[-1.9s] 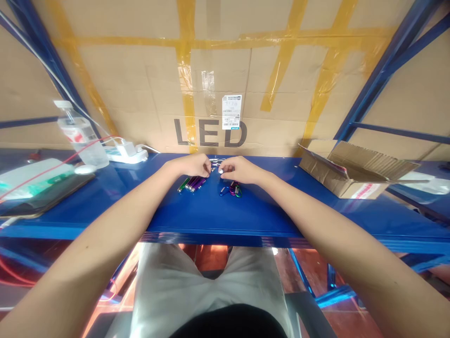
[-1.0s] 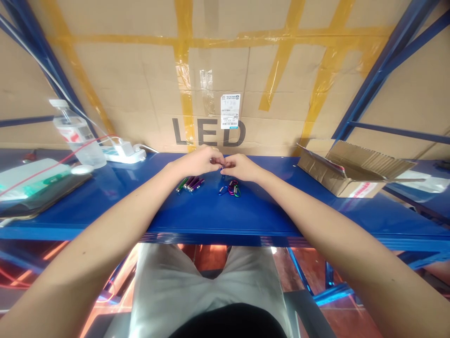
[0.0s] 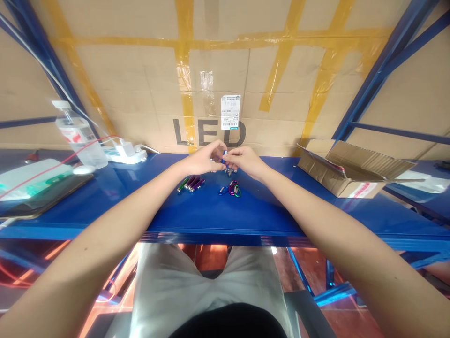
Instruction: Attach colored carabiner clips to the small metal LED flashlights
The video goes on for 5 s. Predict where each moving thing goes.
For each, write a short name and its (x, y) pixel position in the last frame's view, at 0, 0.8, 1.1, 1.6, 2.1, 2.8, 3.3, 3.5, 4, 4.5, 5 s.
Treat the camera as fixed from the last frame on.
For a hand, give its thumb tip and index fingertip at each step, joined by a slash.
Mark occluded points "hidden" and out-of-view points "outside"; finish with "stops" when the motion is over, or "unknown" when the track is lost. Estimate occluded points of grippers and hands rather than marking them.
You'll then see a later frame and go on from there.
blue metal LED flashlight: (224, 161) (214, 162) (213, 161) (219, 160) (221, 159) (221, 158) (219, 157) (221, 155) (221, 157) (223, 153) (224, 153)
left hand: (224, 167)/(226, 154) (221, 160)/(219, 155) (221, 159)/(219, 154) (221, 164)/(223, 158) (223, 164)/(223, 163) (221, 159)/(218, 166) (220, 159)/(217, 160) (224, 155)/(224, 158) (217, 158)/(222, 158) (222, 153)/(224, 155) (223, 158)/(223, 160)
right hand: (220, 157)/(224, 163) (234, 174)/(234, 174) (241, 168)/(238, 168) (227, 156)/(230, 157) (228, 156)/(227, 157) (229, 158)/(227, 162) (227, 157)/(228, 161) (225, 156)/(229, 159) stops

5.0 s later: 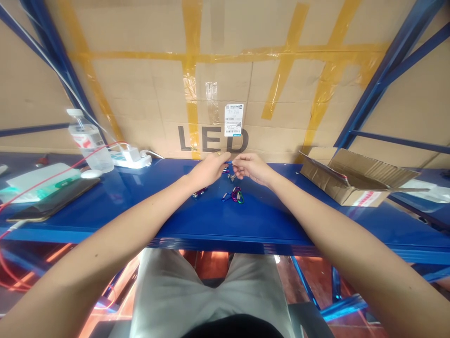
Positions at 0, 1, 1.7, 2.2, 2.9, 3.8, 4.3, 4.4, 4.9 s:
left hand: (226, 164)/(227, 167) (227, 159)/(232, 156) (223, 162)/(227, 165) (225, 160)/(227, 163) (227, 159)/(228, 165) (225, 157)/(226, 164) (224, 162)/(224, 165) (225, 159)/(224, 165) (226, 157)/(230, 156)

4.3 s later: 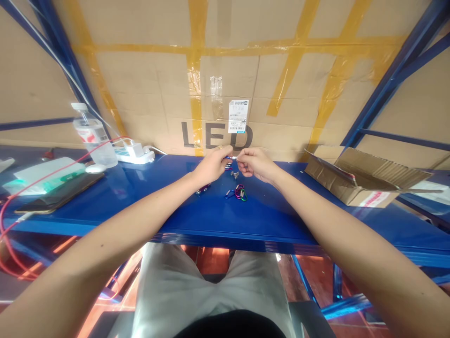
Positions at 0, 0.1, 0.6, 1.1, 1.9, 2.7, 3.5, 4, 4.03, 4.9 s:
left hand: (227, 159)/(227, 162) (229, 156)/(228, 162) (229, 154)/(234, 153) (233, 155)/(235, 156) (226, 149)/(226, 153) (225, 149)/(224, 151) (227, 152)/(227, 150) (231, 153)/(230, 150) (231, 154)/(230, 151) (233, 158)/(235, 157)

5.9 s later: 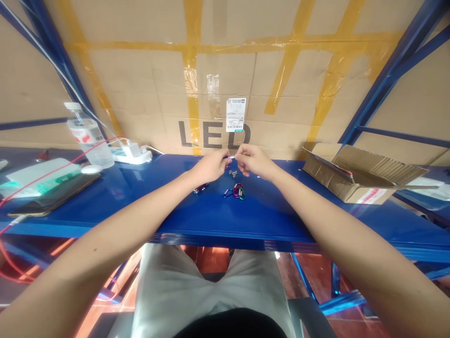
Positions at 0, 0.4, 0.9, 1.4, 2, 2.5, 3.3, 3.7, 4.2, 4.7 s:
blue metal LED flashlight: (229, 158) (230, 155) (230, 156) (229, 155) (229, 155) (230, 154) (231, 155) (218, 151) (210, 146) (220, 155)
blue carabiner clip: (229, 192) (229, 192) (229, 192) (229, 192) (229, 192) (229, 192) (229, 192) (229, 192) (225, 181) (234, 164)
small silver flashlight end cap: (235, 157) (235, 155) (235, 156) (234, 155) (234, 155) (235, 155) (235, 157) (224, 150) (215, 144) (225, 153)
left hand: (228, 159)/(228, 164) (232, 155)/(231, 159) (230, 158)/(231, 156) (228, 156)/(230, 159) (228, 154)/(229, 161) (227, 156)/(232, 158) (225, 156)/(231, 161) (222, 154)/(220, 156) (214, 146)/(211, 152) (229, 157)/(225, 160)
right hand: (233, 158)/(240, 157) (231, 155)/(240, 154) (230, 156)/(241, 154) (231, 155)/(241, 154) (230, 156)/(241, 154) (234, 157)/(240, 153) (234, 158)/(239, 156) (226, 177)/(227, 177) (224, 181)/(225, 181) (232, 169)/(232, 165)

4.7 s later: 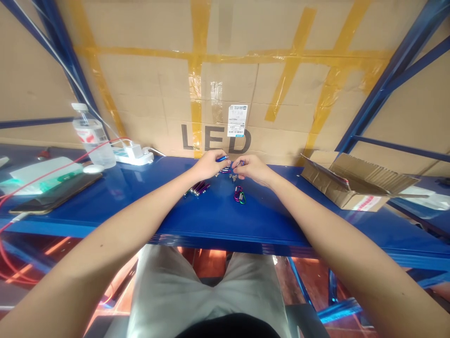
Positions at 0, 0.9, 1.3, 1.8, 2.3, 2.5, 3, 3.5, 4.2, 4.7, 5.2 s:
right hand: (233, 172)/(233, 169) (233, 164)/(232, 167) (231, 164)/(233, 167) (229, 165)/(233, 168) (230, 171)/(234, 170) (230, 166)/(234, 171) (228, 163)/(228, 172) (229, 166)/(229, 169) stops

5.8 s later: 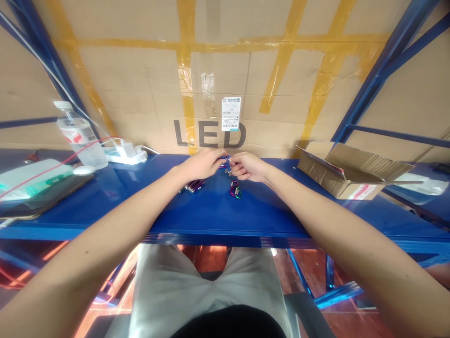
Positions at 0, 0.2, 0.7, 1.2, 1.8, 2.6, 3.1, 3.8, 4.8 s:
left hand: (224, 160)/(227, 161) (224, 160)/(228, 162) (226, 160)/(228, 164) (223, 159)/(226, 163) (223, 162)/(224, 163) (220, 162)/(221, 159) (220, 139)/(225, 147) (204, 127)/(228, 149) (201, 131)/(225, 147)
right hand: (229, 164)/(236, 161) (230, 165)/(237, 162) (230, 162)/(239, 163) (230, 164)/(238, 163) (228, 161)/(232, 163) (225, 164)/(228, 167) (224, 159)/(227, 163) (220, 162)/(211, 164) (221, 162)/(214, 168)

